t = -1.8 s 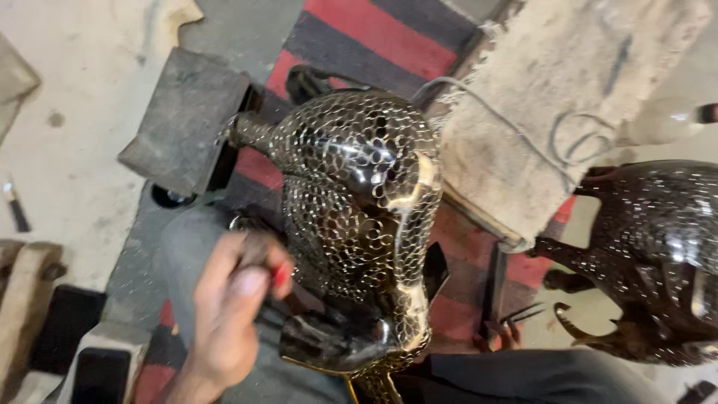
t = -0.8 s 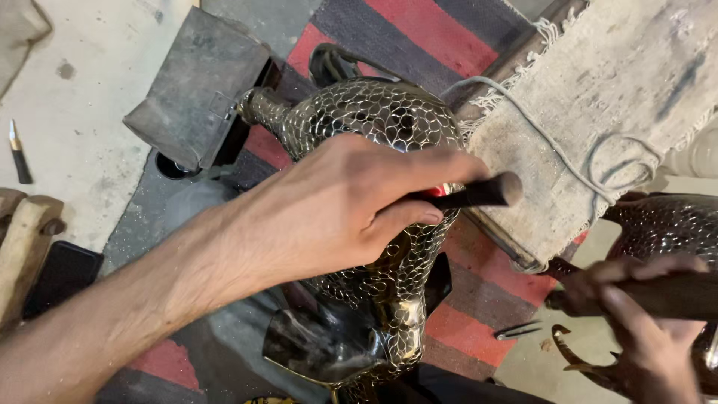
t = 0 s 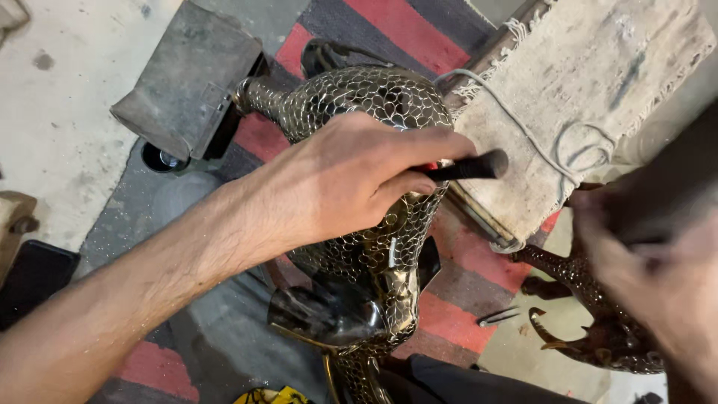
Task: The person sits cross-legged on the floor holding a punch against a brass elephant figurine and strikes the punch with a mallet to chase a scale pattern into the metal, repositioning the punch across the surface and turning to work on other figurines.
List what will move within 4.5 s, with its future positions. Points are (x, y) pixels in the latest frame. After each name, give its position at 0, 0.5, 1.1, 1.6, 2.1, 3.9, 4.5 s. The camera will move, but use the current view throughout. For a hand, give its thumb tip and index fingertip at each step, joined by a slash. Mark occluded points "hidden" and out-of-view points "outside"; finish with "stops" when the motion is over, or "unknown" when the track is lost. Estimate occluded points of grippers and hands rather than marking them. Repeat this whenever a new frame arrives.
dark metal punch with red band: (466, 168) (418, 173) (417, 147) (423, 158) hidden hidden (400, 166)
dark wooden bar mallet: (671, 180) (478, 144) (688, 103) (652, 107) (494, 171) (463, 180) (489, 138)
left hand: (434, 190)/(469, 150) (417, 189)/(439, 154) (409, 182)/(419, 125) (410, 184)/(420, 144) (442, 200)/(480, 166) (379, 197)/(389, 178) (398, 187)/(403, 152)
right hand: (576, 231)/(600, 196) (577, 189)/(571, 146) (566, 209)/(587, 208) (572, 172)/(580, 170) (543, 207)/(559, 186) (605, 226)/(600, 188) (557, 212)/(585, 190)

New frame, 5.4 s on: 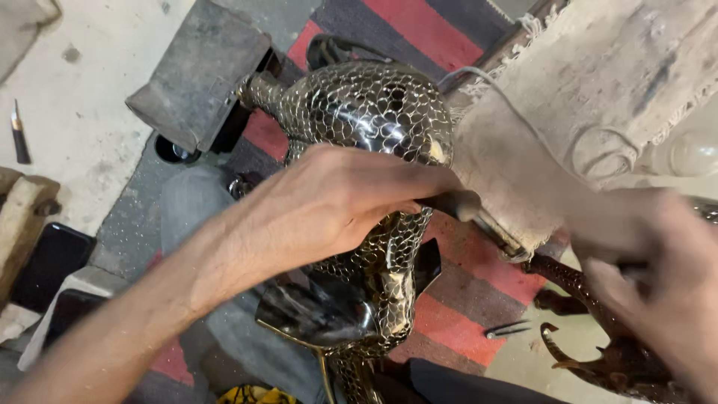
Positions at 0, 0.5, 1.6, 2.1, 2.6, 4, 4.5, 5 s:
dark metal punch with red band: (451, 203) (363, 195) (456, 185) (478, 233) (466, 275) (443, 191) (378, 193) (412, 188)
dark wooden bar mallet: (527, 174) (403, 149) (512, 141) (640, 268) (509, 304) (606, 129) (389, 144) (368, 108)
left hand: (406, 201)/(451, 182) (392, 204)/(388, 175) (414, 203)/(452, 173) (415, 201)/(488, 213) (440, 238)/(476, 259) (410, 211)/(441, 179) (388, 209)/(386, 176) (406, 210)/(408, 176)
right hand: (585, 240)/(595, 221) (579, 165)/(552, 148) (567, 211)/(592, 187) (532, 235)/(540, 241) (538, 236)/(539, 243) (578, 214)/(593, 191) (558, 188)/(539, 134) (555, 206)/(547, 171)

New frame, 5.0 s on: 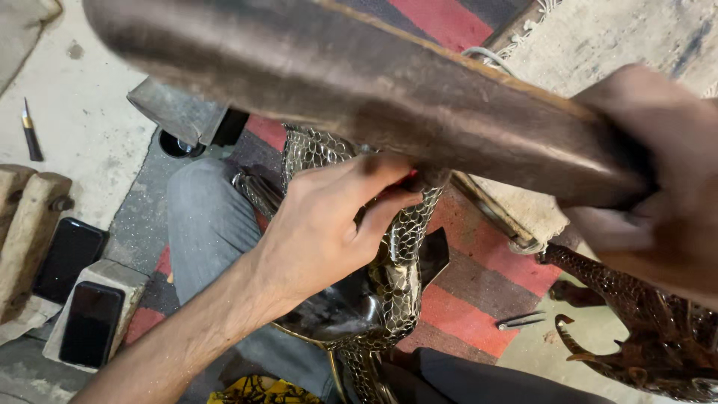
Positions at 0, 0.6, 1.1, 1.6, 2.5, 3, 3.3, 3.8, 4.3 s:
dark metal punch with red band: (415, 178) (453, 177) (479, 228) (475, 240) (443, 181) (392, 181) (413, 182) (451, 185) (469, 200)
dark wooden bar mallet: (370, 95) (562, 89) (620, 247) (541, 236) (534, 94) (359, 80) (408, 171) (594, 102) (659, 152)
left hand: (410, 201)/(411, 165) (424, 200)/(448, 167) (418, 202)/(493, 207) (423, 204)/(496, 223) (414, 206)/(440, 173) (395, 212)/(392, 177) (396, 212)/(392, 176) (426, 209)/(445, 166) (428, 216)/(469, 188)
right hand: (570, 195)/(561, 157) (588, 196)/(601, 161) (529, 226)/(549, 230) (514, 242)/(539, 237) (594, 211)/(602, 174) (599, 178)/(565, 142) (578, 199)/(567, 161) (571, 216)/(596, 198) (558, 222)/(580, 221)

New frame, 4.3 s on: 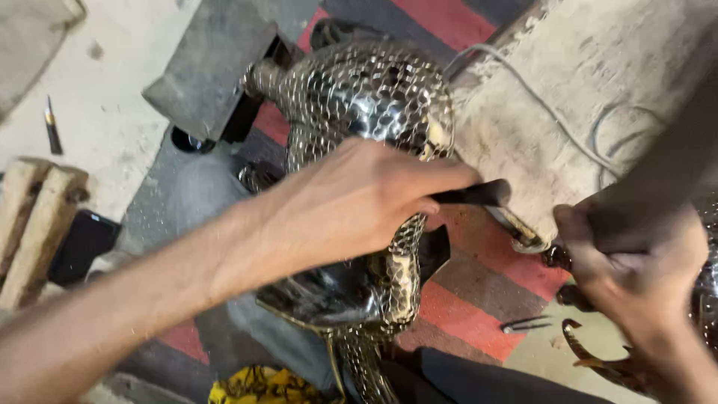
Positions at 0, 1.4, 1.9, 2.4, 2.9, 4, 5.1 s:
dark metal punch with red band: (470, 195) (449, 198) (417, 189) (385, 179) (469, 218) (461, 288) (450, 215)
dark wooden bar mallet: (668, 151) (521, 177) (458, 153) (403, 86) (647, 218) (568, 270) (551, 218)
left hand: (428, 211)/(470, 183) (415, 201)/(466, 186) (405, 207)/(419, 173) (390, 206)/(393, 171) (421, 221)/(475, 197) (440, 229)/(463, 252) (409, 196)/(490, 195)
right hand: (563, 222)/(586, 221) (582, 223)/(606, 213) (563, 195)/(592, 159) (575, 194)/(585, 156) (550, 252)/(574, 232) (537, 245)/(570, 263) (585, 242)/(609, 230)

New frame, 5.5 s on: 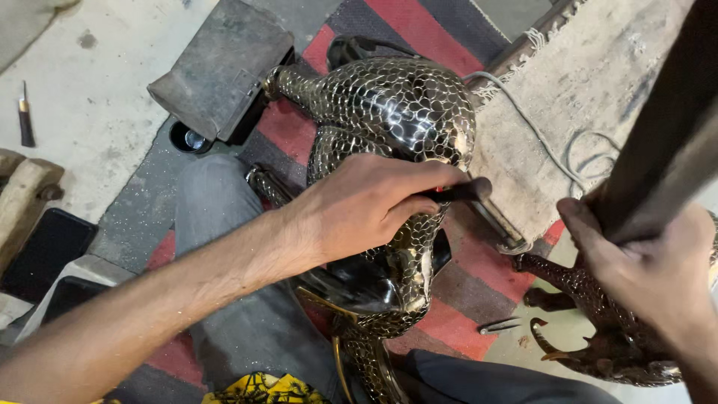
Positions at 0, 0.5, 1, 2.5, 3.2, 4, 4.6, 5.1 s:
dark metal punch with red band: (458, 193) (420, 190) hidden (482, 232) (403, 205) (433, 179) (456, 191) (434, 191)
dark wooden bar mallet: (668, 123) (467, 161) (454, 179) (665, 278) (470, 171) (563, 111) (648, 142) (496, 168)
left hand: (434, 212)/(458, 183) (415, 213)/(416, 187) (414, 217)/(415, 184) (437, 218)/(498, 214) (417, 220)/(424, 188) (425, 204)/(431, 174) (430, 213)/(457, 174) (416, 216)/(426, 184)
right hand: (571, 216)/(593, 202) (584, 212)/(592, 161) (605, 225)/(593, 182) (584, 263)/(593, 261) (603, 218)/(601, 181) (615, 228)/(606, 186) (604, 229)/(618, 190) (605, 247)/(625, 201)

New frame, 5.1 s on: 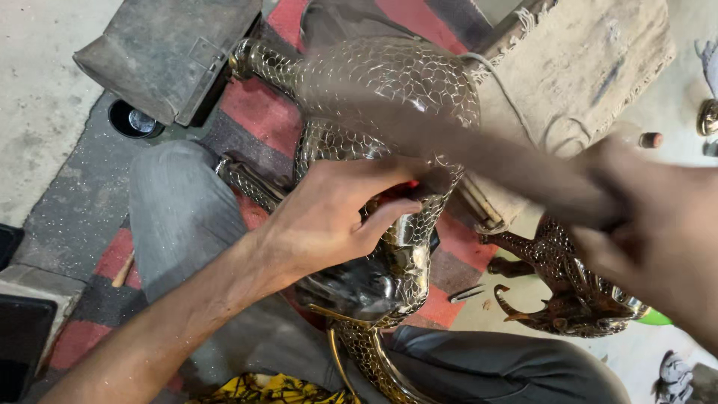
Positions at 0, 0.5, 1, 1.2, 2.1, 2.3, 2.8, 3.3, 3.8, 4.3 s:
dark metal punch with red band: (430, 183) (488, 243) (486, 260) (487, 265) (438, 194) (425, 178) (421, 170) (464, 186) (477, 223) (479, 257)
dark wooden bar mallet: (477, 151) (623, 336) (630, 344) (617, 342) (494, 172) (674, 130) (669, 123) (652, 158) (545, 212) (623, 331)
left hand: (411, 208)/(422, 175) (443, 215)/(497, 232) (428, 237)/(461, 256) (431, 241)/(469, 260) (424, 211)/(452, 181) (417, 202)/(425, 159) (418, 196)/(420, 154) (437, 206)/(469, 170) (434, 211)/(491, 207) (427, 219)/(475, 250)
right hand: (575, 227)/(595, 185) (532, 340)/(540, 334) (552, 304)/(596, 310) (540, 286)/(587, 297) (585, 258)/(595, 218) (595, 196)/(613, 195) (597, 182)/(596, 169) (581, 232)/(597, 194) (513, 262)/(543, 258) (514, 271)/(548, 279)

